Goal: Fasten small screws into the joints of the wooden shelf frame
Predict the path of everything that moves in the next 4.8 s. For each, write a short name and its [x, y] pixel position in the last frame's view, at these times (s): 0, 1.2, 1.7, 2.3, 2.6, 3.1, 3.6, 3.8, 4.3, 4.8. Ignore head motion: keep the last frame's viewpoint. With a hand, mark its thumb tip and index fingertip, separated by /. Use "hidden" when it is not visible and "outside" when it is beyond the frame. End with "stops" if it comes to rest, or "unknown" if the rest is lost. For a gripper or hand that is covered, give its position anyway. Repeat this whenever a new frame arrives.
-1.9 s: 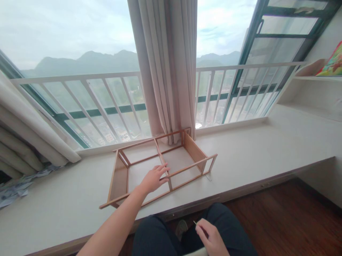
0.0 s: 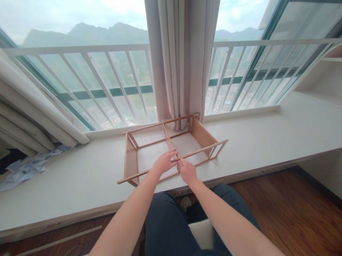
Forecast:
small metal hex key: [179, 160] hidden hidden hidden hidden [208, 184] [189, 183] [187, 182] [185, 179] [184, 178]
left hand: [176, 162]/[179, 154] [180, 164]/[180, 153] [181, 162]/[180, 154] [182, 166]/[181, 157] [182, 165]/[180, 156] [180, 173]/[178, 172] [189, 174]/[189, 177] [187, 173]/[187, 176] [185, 170]/[185, 172] [185, 169]/[185, 172]
right hand: [179, 161]/[178, 166] [219, 166]/[218, 163] [217, 166]/[217, 167] [215, 172]/[212, 171] [216, 179]/[212, 179] [212, 189]/[209, 190] [194, 185]/[191, 186] [191, 181]/[189, 181] [186, 175]/[187, 178] [186, 175]/[186, 178]

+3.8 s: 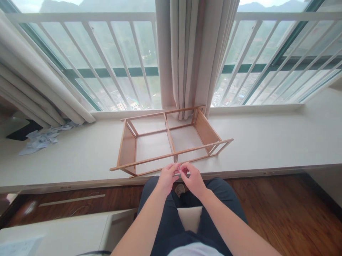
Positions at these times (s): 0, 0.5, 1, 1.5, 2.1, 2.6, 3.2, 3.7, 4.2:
small metal hex key: [178, 172] [177, 169] [176, 168] [176, 168] [178, 167] [178, 166] stops
right hand: [182, 171]/[181, 172] [179, 166]/[179, 168] [178, 165]/[179, 167] [178, 165]/[178, 168] [179, 162]/[180, 168] stops

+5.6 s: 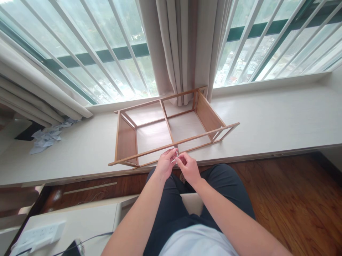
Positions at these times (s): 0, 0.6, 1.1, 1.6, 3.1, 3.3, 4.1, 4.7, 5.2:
right hand: [176, 158]/[178, 161] [177, 156]/[177, 160] [179, 154]/[178, 159] [179, 155]/[178, 159] [175, 158]/[177, 158] [176, 158]/[178, 158] [175, 158]/[177, 157] [176, 156]/[176, 158] [180, 152]/[177, 158]

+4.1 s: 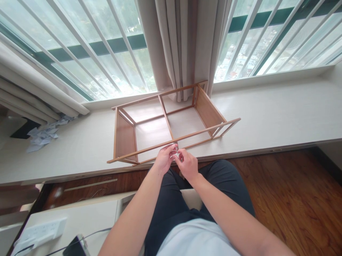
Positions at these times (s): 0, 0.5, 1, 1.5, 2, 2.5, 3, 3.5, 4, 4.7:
right hand: [175, 155]/[177, 154] [175, 153]/[176, 154] [180, 149]/[177, 155] [181, 150]/[178, 155] [175, 154]/[177, 154] [174, 154]/[176, 154] [173, 154]/[176, 154] [173, 154]/[176, 155] [179, 148]/[176, 154] [180, 148]/[177, 155]

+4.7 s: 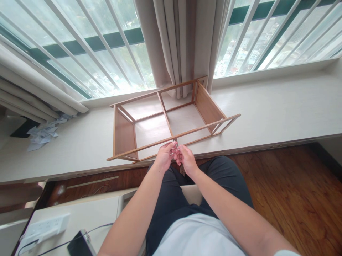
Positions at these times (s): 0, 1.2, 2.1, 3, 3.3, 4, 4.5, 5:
left hand: [177, 142]/[177, 144] [176, 141]/[176, 142] [175, 141]/[176, 142] [173, 142]/[175, 144] [165, 159]/[166, 160] [162, 167]/[163, 162] stops
right hand: [179, 145]/[177, 152] [173, 150]/[176, 152] [173, 150]/[175, 150] [173, 149]/[176, 152] [174, 149]/[176, 152] [174, 149]/[175, 151] [176, 148]/[174, 152] [178, 147]/[175, 152]

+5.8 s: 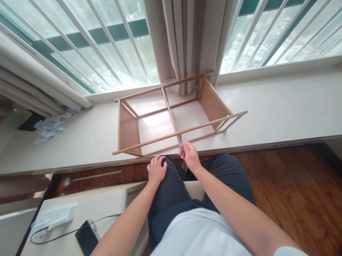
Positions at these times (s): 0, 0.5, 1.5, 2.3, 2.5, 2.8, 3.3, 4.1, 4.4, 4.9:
right hand: [184, 142]/[180, 147] [184, 142]/[179, 148] [179, 143]/[177, 149] [176, 143]/[175, 150] [176, 143]/[175, 149] [177, 142]/[176, 149] [178, 142]/[177, 149] [180, 141]/[180, 146] [181, 140]/[181, 147] [182, 140]/[181, 148]

